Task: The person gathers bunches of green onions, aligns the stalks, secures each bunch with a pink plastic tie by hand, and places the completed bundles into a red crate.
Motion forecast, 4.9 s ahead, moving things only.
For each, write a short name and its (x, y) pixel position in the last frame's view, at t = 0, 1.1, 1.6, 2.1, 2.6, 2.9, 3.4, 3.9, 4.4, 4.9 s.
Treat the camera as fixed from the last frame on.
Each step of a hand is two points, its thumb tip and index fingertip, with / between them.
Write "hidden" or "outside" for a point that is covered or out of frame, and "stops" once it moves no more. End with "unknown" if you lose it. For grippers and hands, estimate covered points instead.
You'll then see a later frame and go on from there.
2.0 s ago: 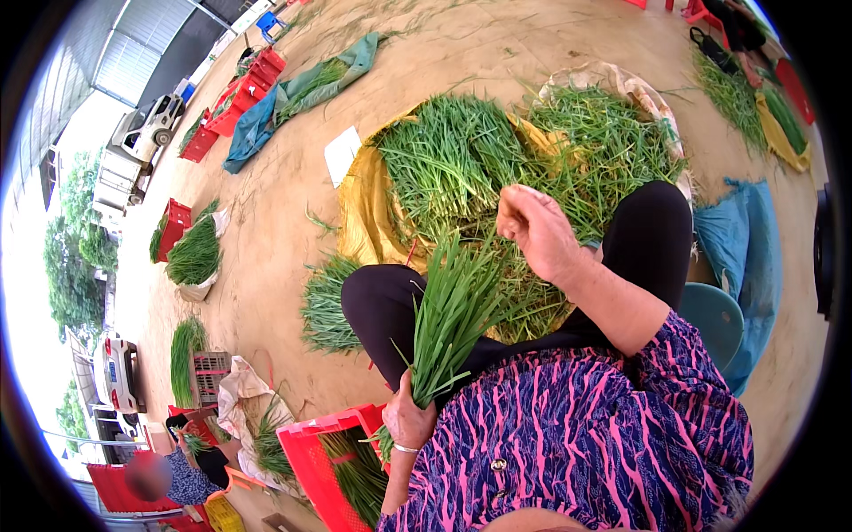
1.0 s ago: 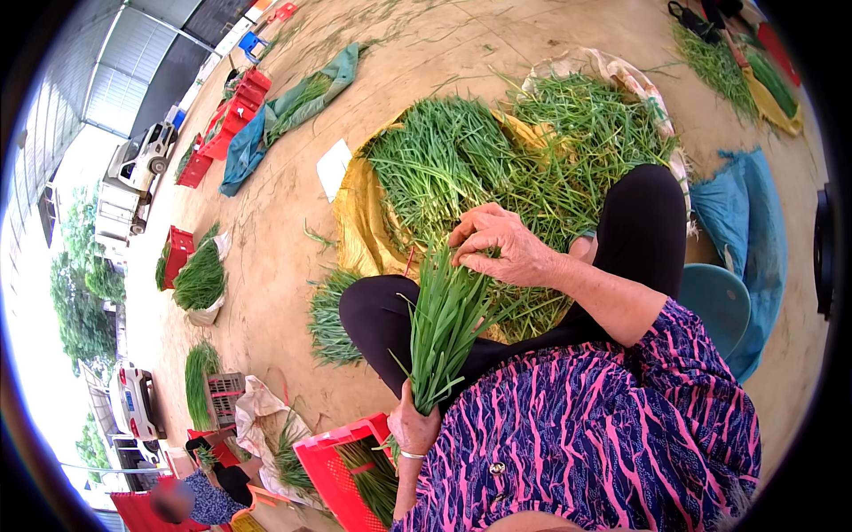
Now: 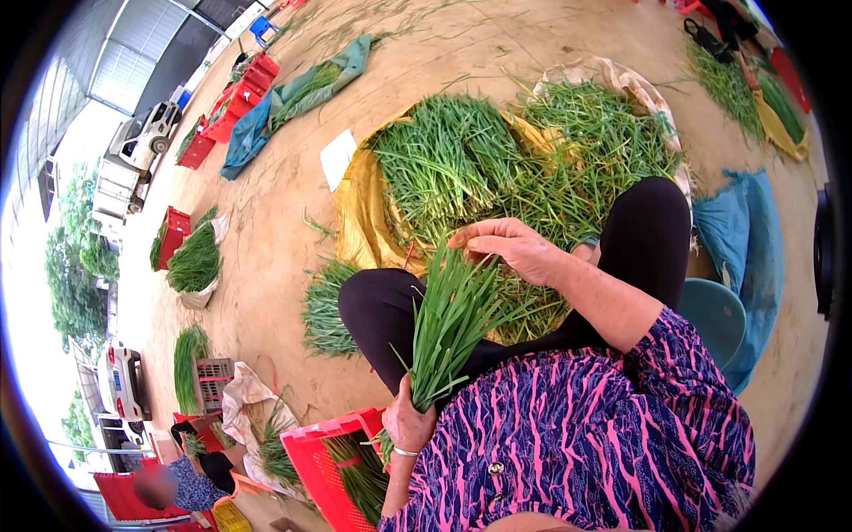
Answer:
handful of green onions: (439, 348) (446, 347) (392, 342) (174, 371) (213, 215) (286, 172) (356, 209) (447, 223) (427, 223) (426, 223)
left hand: (430, 399)/(407, 372) (432, 399)/(414, 369) (395, 389)/(377, 374) (167, 345)/(159, 340) (172, 184)/(176, 184) (257, 138)/(257, 142) (322, 167)/(324, 172) (387, 240)/(377, 239) (434, 258)/(407, 242) (443, 259)/(431, 252)
right hand: (472, 242)/(453, 242) (467, 234)/(463, 244) (498, 214)/(494, 199) (430, 246)/(425, 190) (406, 293)/(371, 145) (416, 299)/(402, 215) (446, 314)/(419, 294) (461, 270)/(460, 268) (462, 284)/(455, 274) (460, 295)/(453, 276)

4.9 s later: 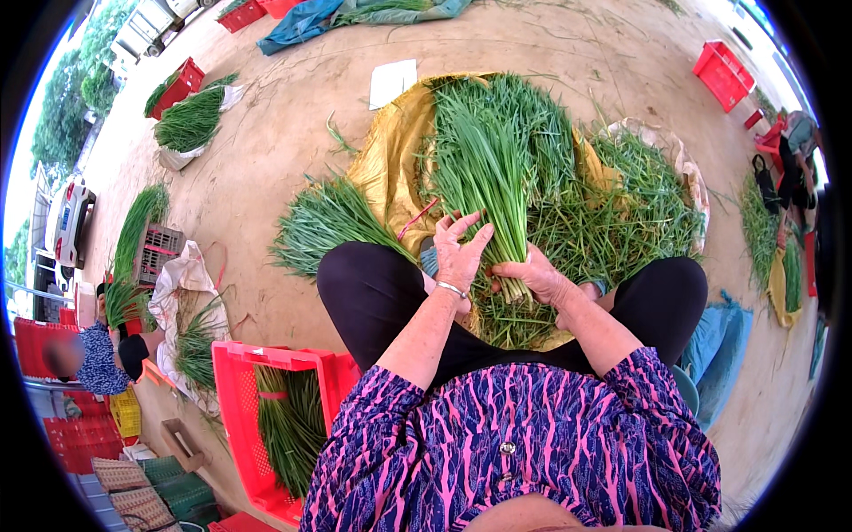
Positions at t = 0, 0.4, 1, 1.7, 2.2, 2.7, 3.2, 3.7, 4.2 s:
handful of green onions: (495, 189) (494, 191) (497, 195) (478, 199) (479, 188) (451, 191) (313, 167) (307, 259) hidden
large bunch of green onions: (335, 226) (335, 226) (335, 226) (335, 226) (335, 226) (335, 226) (335, 226) (335, 226) (345, 248)
left hand: (491, 229)/(479, 217) (480, 232)/(475, 229) (472, 226)/(468, 218) (479, 240)/(477, 238) (444, 222)/(441, 217) (495, 221)/(498, 212) (331, 157)/(335, 151) (320, 258)/(315, 256) (373, 265)/(341, 282)
right hand: (496, 270)/(493, 249) (497, 269)/(492, 252) (502, 271)/(496, 256) (497, 273)/(493, 261) (509, 255)/(506, 245) (524, 264)/(519, 222) (471, 210)/(456, 193) (435, 252)/(431, 249) (377, 283)/(381, 257)

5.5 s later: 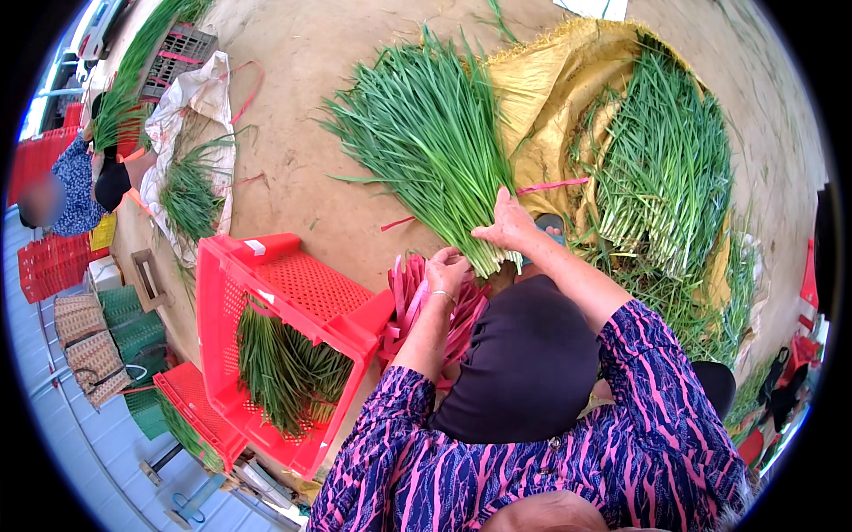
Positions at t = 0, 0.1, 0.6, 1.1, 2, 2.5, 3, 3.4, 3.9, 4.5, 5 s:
pink plastic tie: (546, 186) (546, 186) (546, 186) (546, 186) (546, 186) (546, 186) (544, 178) (491, 157) (470, 184) (481, 199) (495, 205)
left hand: (470, 254)/(464, 248) (478, 250)/(472, 242) (428, 243)/(429, 235) (411, 225)/(405, 210) (441, 229)/(447, 188) (457, 222)/(484, 185) (454, 226)/(482, 188) (459, 223)/(482, 189) (439, 221)/(439, 193) (485, 211)/(481, 198) (485, 213)/(489, 195)
right hand: (475, 232)/(504, 193) (471, 231)/(500, 194) (480, 234)/(515, 190) (482, 233)/(516, 188) (474, 240)/(501, 193) (493, 202)/(514, 189) (543, 172)/(539, 182) (485, 173)/(484, 174) (478, 191)/(481, 198) (486, 203)/(484, 209) (480, 223)/(478, 212)

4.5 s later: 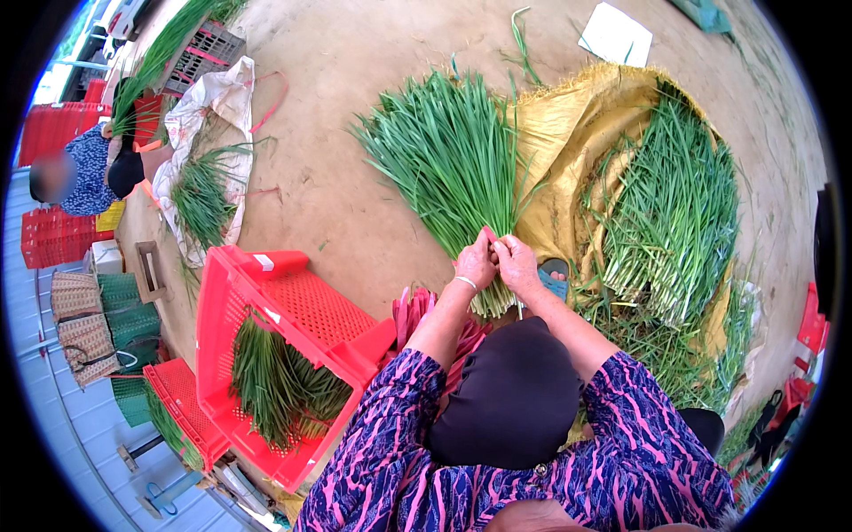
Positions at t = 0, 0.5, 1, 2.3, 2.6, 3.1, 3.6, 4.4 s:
large bunch of green onions: (459, 180) (458, 179) (477, 185) (435, 110) (466, 208) (440, 171) (454, 198) (538, 181)
pink plastic tie: (490, 241) (503, 248) (500, 247) hidden hidden hidden hidden (545, 251)
left hand: (492, 251)/(489, 238) (492, 254)/(498, 237) (477, 227)/(471, 217) (467, 221)/(446, 170) (434, 298)/(416, 258) (417, 328)/(400, 295) (404, 293)/(389, 264) (425, 221)/(409, 215)
right hand: (495, 244)/(492, 249) (487, 263)/(486, 252) (516, 234)/(519, 249) (526, 227)/(525, 228) (519, 253)/(515, 241) (534, 243)/(528, 242) (527, 250)/(529, 251) (548, 240)/(552, 247)

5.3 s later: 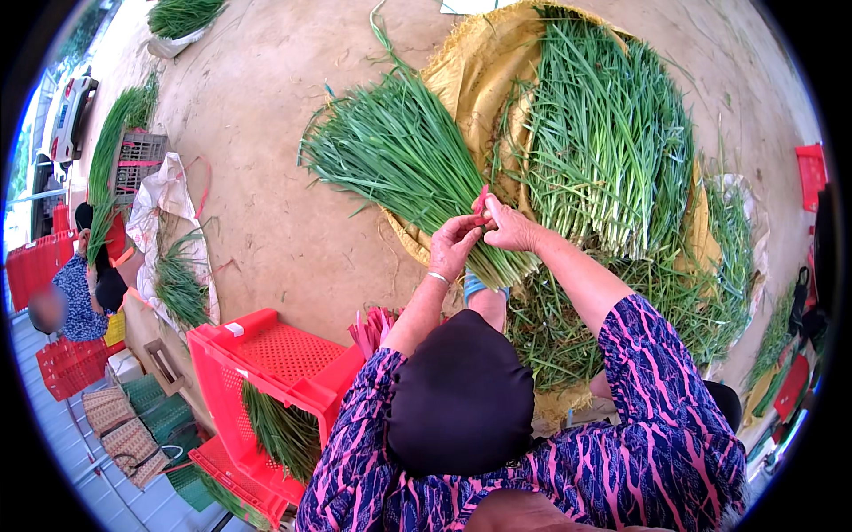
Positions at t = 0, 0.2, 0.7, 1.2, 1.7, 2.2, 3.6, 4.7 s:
pink plastic tie: (479, 203) (481, 203) (470, 222) (471, 228) (479, 216) (482, 218) (489, 214) (469, 238)
left hand: (481, 230)/(480, 213) (485, 227)/(482, 218) (474, 230)/(473, 229) (466, 239)/(463, 238) (474, 215)/(473, 219) (471, 225)/(469, 228) (475, 225)/(472, 229) (474, 232)/(473, 227)
right hand: (485, 234)/(479, 206) (489, 235)/(481, 203) (471, 221)/(469, 220) (477, 222)/(489, 222) (480, 210)/(487, 222) (488, 198)/(495, 194) (421, 108)/(418, 111) (455, 222)/(453, 218)

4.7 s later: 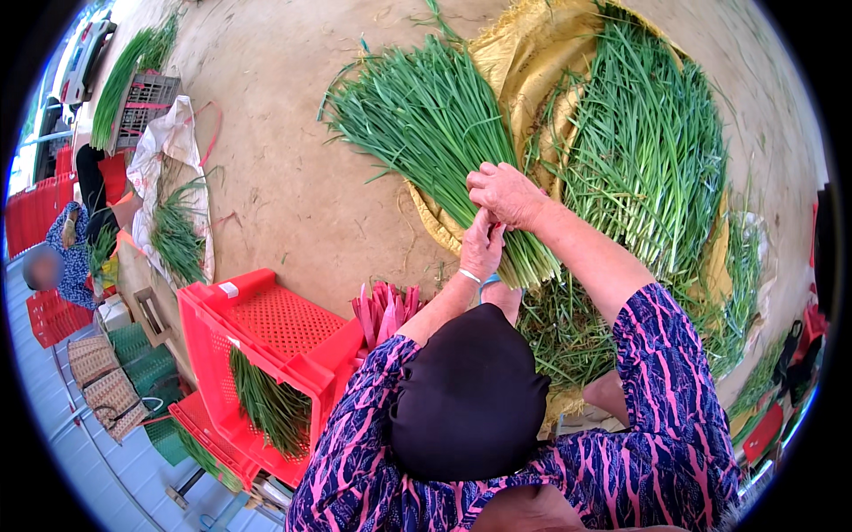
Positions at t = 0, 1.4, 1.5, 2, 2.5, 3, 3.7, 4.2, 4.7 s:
pink plastic tie: (497, 226) (510, 219) (504, 220) (535, 197) (518, 210) (503, 216) (498, 217) (518, 209) (511, 202)
left hand: (502, 221)/(502, 216) (507, 223)/(508, 222) (503, 226)/(506, 220) (501, 226)/(504, 216) (507, 222)/(506, 225) (501, 219)/(499, 222) (475, 208)/(473, 214) (520, 215)/(519, 210) (506, 207)/(502, 205)
right hand: (484, 207)/(483, 203) (443, 166)/(436, 166) (445, 167)/(436, 169) (439, 161)/(442, 160) (455, 91)/(455, 88) (508, 214)/(530, 202) (513, 197)/(517, 209) (511, 193)/(517, 207) (510, 196)/(521, 200)

